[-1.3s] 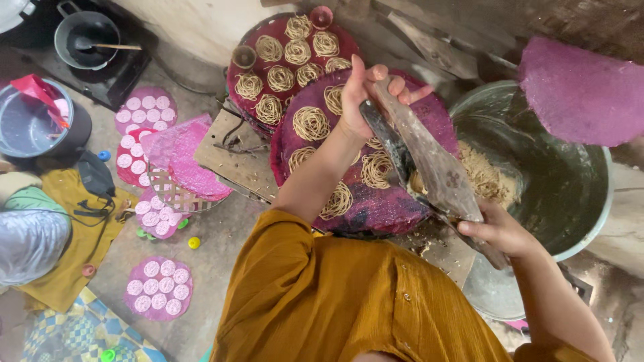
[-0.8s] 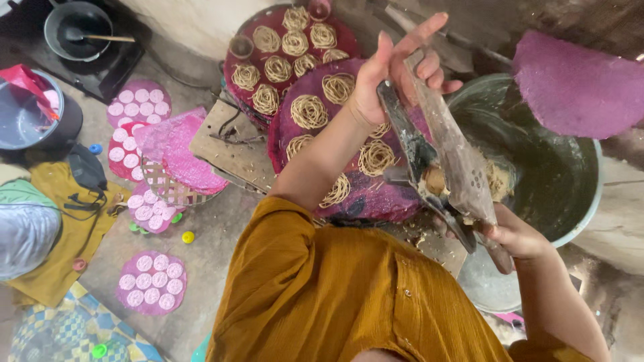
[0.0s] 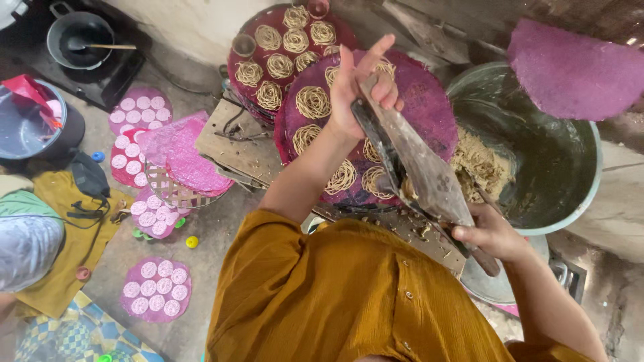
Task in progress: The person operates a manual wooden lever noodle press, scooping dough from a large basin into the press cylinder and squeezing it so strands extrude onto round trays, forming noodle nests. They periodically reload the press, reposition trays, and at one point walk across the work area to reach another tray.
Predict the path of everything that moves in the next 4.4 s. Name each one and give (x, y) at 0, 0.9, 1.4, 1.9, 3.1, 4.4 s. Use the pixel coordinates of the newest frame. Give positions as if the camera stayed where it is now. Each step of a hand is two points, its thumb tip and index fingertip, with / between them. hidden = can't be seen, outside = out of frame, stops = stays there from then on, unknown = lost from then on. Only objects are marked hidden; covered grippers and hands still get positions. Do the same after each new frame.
wooden lever noodle press: (425, 173) (438, 178) (453, 142) (459, 147) (471, 110) (468, 94)
left hand: (341, 50)/(393, 37) (370, 59)/(415, 53) (394, 26)/(435, 19) (388, 15)/(437, 5) outside outside
right hand: (458, 230)/(449, 221) (476, 233)/(461, 218) (485, 185)/(472, 201) (492, 191)/(483, 198) (500, 148)/(486, 155) (492, 135)/(495, 125)

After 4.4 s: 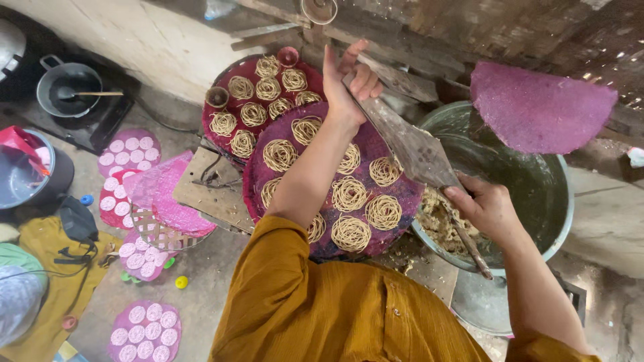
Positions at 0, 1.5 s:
wooden lever noodle press: (421, 156) (445, 150)
left hand: (324, 47)/(366, 41) (399, 172)/(403, 121)
right hand: (450, 192)/(454, 179) (465, 200)/(456, 195)

